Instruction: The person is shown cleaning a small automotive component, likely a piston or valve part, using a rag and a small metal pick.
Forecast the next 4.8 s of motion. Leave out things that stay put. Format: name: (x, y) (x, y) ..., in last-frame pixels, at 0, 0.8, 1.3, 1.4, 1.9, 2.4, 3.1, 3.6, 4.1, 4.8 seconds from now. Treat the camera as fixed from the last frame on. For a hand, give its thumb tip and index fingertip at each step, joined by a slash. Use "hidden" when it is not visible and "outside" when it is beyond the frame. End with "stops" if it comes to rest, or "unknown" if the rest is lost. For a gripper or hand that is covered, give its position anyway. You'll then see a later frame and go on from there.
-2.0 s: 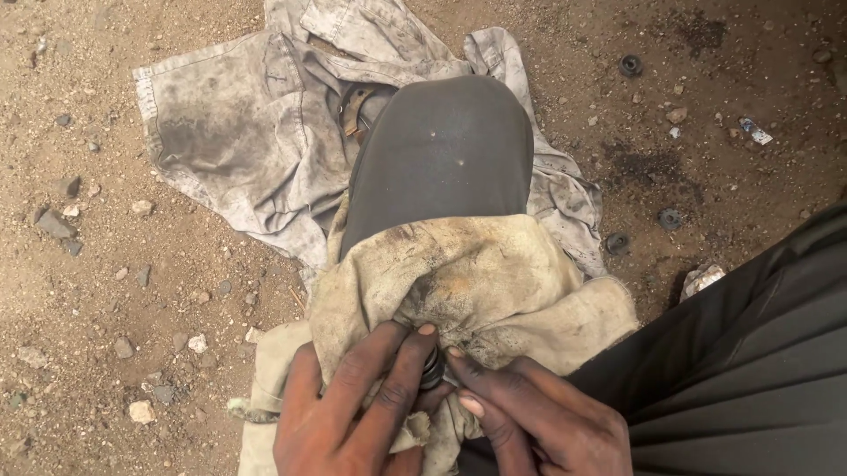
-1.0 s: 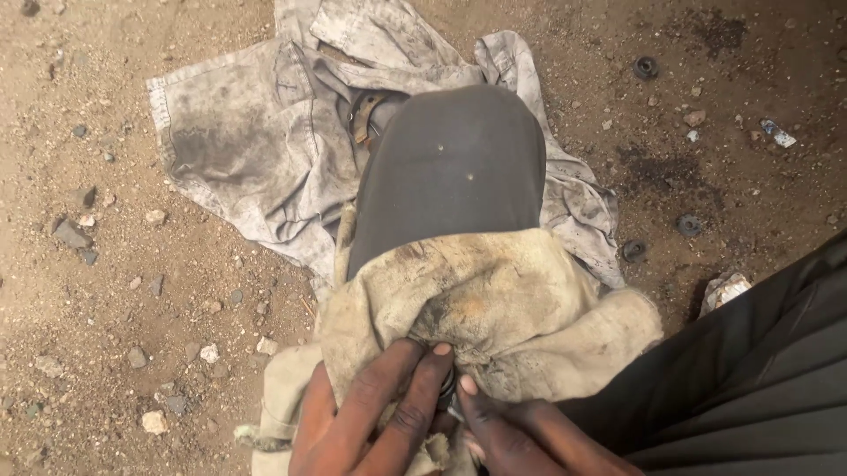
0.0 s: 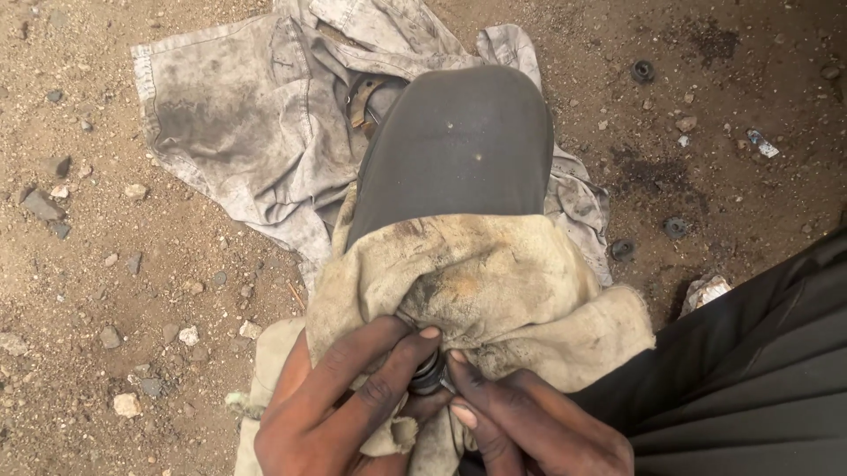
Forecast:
small dark grooved piston: (427, 373) (421, 358) (426, 357) (439, 372) (450, 372) (434, 367) (440, 373) (439, 368) (437, 370) (447, 389)
small shiny metal pick: (449, 385) (440, 368) (451, 388) (467, 400) (463, 388) (449, 387) (463, 370) (460, 386) (464, 375) (471, 394)
stained beige rag: (447, 312) (449, 301) (445, 301) (452, 312) (460, 308) (451, 307) (453, 302) (453, 306) (458, 308) (468, 323)
left hand: (410, 412)/(417, 321) (392, 416)/(419, 331) (421, 446)/(425, 336) (451, 428)/(437, 332) (460, 427)/(446, 337) (440, 421)/(436, 332) (439, 389)/(445, 336) (456, 394)/(434, 342) (456, 376)/(426, 343) (445, 355)/(419, 329)
right hand: (471, 394)/(465, 356) (467, 389)/(458, 350) (474, 406)/(470, 366) (482, 405)/(481, 366) (482, 403)/(477, 358) (478, 408)/(475, 353) (481, 381)/(476, 346) (476, 389)/(473, 351) (483, 384)/(481, 355) (493, 377)/(485, 342)

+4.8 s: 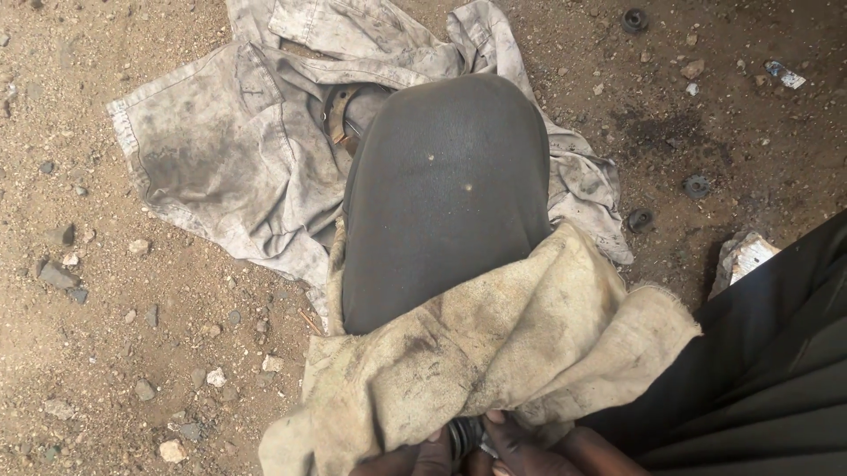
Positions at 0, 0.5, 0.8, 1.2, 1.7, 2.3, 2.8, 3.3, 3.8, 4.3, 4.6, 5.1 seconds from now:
small dark grooved piston: (464, 435) (455, 419) (459, 433) (449, 437) (463, 460) (455, 457) (450, 460) (449, 454) (449, 457) (460, 452) (469, 438) (480, 442)
small shiny metal pick: (488, 447) (477, 432) (484, 448) (474, 444) outside (475, 443) (467, 441) (470, 428) (471, 440) (482, 446) (492, 430) (497, 432)
stained beige rag: (476, 357) (470, 346) (458, 359) (456, 365) (468, 378) (453, 400) (446, 402) (439, 402) (434, 403) (441, 402) (437, 383) (441, 385)
left hand: (458, 395)/(425, 374) (449, 429)/(417, 414) (451, 451)/(428, 419) (439, 466)/(437, 419) outside/(444, 452) outside/(435, 443) outside/(430, 429) outside/(426, 427) outside/(426, 436) outside/(446, 427) outside/(451, 412) outside/(462, 416)
right hand: (509, 424)/(495, 383) (504, 474)/(482, 432) outside/(491, 437) (497, 472)/(482, 419) outside/(493, 457) outside/(486, 435) (488, 466)/(486, 426) (502, 457)/(502, 415) (490, 467)/(487, 426) (510, 471)/(502, 424) (505, 461)/(506, 418) (512, 466)/(510, 422)

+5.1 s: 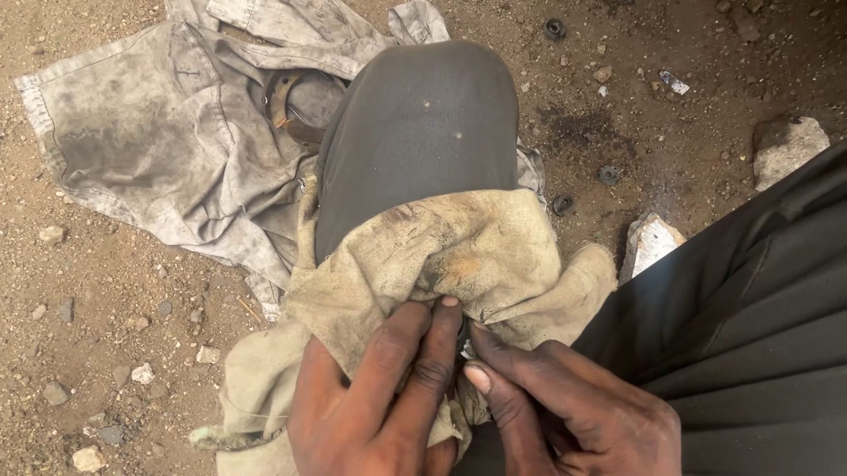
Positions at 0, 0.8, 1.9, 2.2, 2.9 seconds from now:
left hand: (456, 417)/(446, 312) (471, 404)/(448, 314) (447, 384)/(453, 314) (444, 383)/(450, 307) (447, 414)/(447, 301)
right hand: (482, 377)/(479, 340) (505, 372)/(497, 337) (476, 375)/(463, 348) (492, 349)/(481, 323) (495, 371)/(488, 335)

